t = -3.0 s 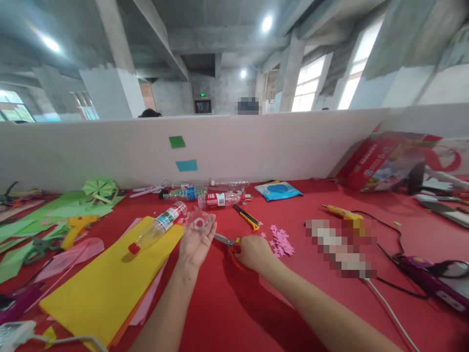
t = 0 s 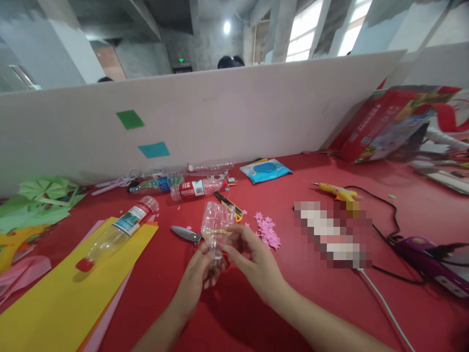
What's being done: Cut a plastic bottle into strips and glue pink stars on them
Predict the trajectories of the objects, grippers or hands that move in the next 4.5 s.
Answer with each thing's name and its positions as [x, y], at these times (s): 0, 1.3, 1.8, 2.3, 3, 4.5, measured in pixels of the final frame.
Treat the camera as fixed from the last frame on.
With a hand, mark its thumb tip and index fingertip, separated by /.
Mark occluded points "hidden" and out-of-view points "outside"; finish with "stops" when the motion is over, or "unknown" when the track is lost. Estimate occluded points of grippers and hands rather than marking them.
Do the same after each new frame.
left hand: [216, 252]/[222, 248] [216, 252]/[219, 262] [223, 251]/[224, 252] [220, 250]/[225, 252] [223, 251]/[221, 245] [220, 250]/[225, 258]
right hand: [227, 246]/[223, 233] [224, 254]/[219, 259] [224, 252]/[221, 257] [228, 247]/[222, 249] [226, 243]/[224, 240] [225, 256]/[219, 262]

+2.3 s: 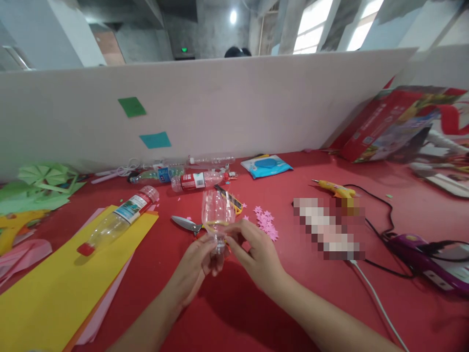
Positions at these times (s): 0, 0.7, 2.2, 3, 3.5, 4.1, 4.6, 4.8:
right hand: [228, 236]/[223, 237] [227, 232]/[224, 230] [225, 244]/[219, 250] [228, 238]/[221, 232] [227, 240]/[223, 241] [226, 245]/[220, 249] [224, 248]/[217, 247] [227, 240]/[220, 236]

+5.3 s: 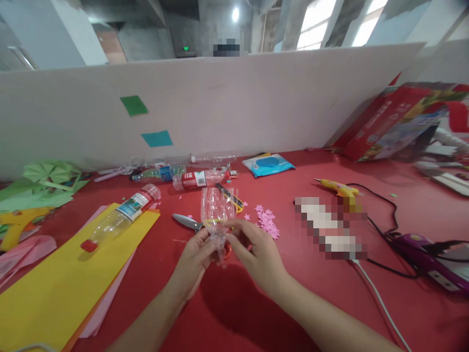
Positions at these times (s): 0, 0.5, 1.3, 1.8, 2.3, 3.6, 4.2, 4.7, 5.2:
left hand: [223, 237]/[225, 233] [222, 236]/[225, 239] [222, 239]/[225, 239] [224, 238]/[226, 234] [225, 238]/[228, 237] [222, 241]/[224, 240] [225, 241]/[229, 238] [225, 241]/[227, 241] [223, 239]/[228, 250]
right hand: [229, 234]/[221, 228] [227, 240]/[222, 246] [228, 241]/[221, 236] [230, 235]/[225, 229] [230, 236]/[226, 233] [227, 244]/[217, 245] [230, 233]/[224, 228] [228, 232]/[227, 229] [228, 238]/[225, 244]

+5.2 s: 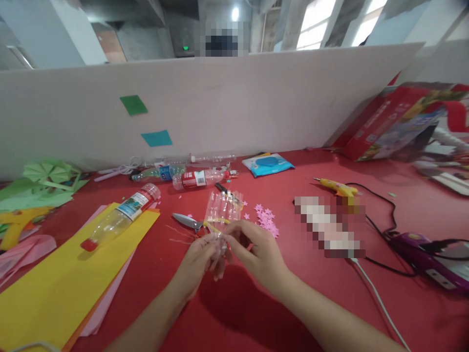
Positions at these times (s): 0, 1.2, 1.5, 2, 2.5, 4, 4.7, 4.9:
left hand: [223, 238]/[227, 249] [219, 237]/[221, 235] [222, 238]/[224, 233] [223, 240]/[226, 230] [223, 238]/[225, 238] [222, 238]/[222, 234] [221, 238]/[222, 238] [219, 237]/[219, 237]
right hand: [228, 237]/[225, 242] [231, 237]/[222, 233] [230, 236]/[221, 229] [229, 234]/[222, 224] [227, 240]/[221, 237] [230, 235]/[221, 225] [226, 240]/[219, 241] [225, 243]/[217, 244]

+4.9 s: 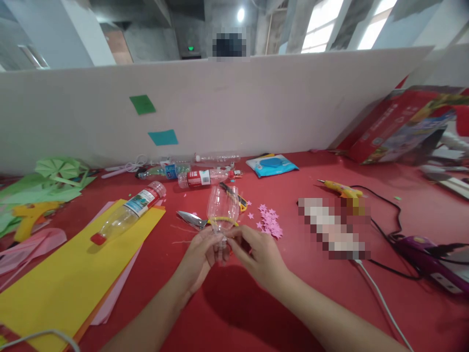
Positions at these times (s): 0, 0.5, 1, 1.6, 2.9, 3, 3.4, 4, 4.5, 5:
right hand: [231, 240]/[223, 241] [229, 242]/[220, 243] [236, 233]/[227, 224] [233, 236]/[229, 237] [234, 233]/[225, 223] [234, 232]/[226, 224] [234, 232]/[226, 223] [235, 231]/[229, 226] [233, 231]/[228, 224] [234, 231]/[227, 219]

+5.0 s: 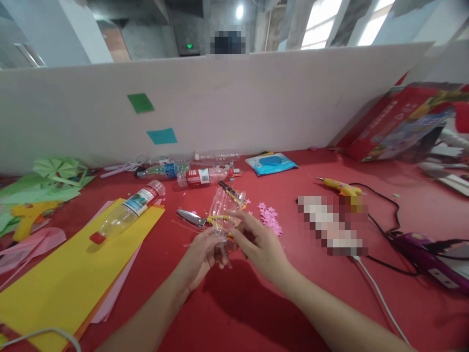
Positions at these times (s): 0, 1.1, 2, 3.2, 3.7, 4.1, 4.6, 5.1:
left hand: [227, 236]/[228, 237] [225, 231]/[225, 240] [226, 233]/[230, 228] [224, 229]/[224, 237] [221, 228]/[226, 228] [227, 232]/[230, 235] [224, 230]/[231, 239] [221, 226]/[229, 238]
right hand: [233, 229]/[226, 217] [229, 239]/[221, 242] [234, 229]/[229, 224] [230, 237]/[222, 236] [230, 241]/[219, 231] [235, 228]/[230, 216] [233, 232]/[229, 231] [229, 239]/[223, 242]

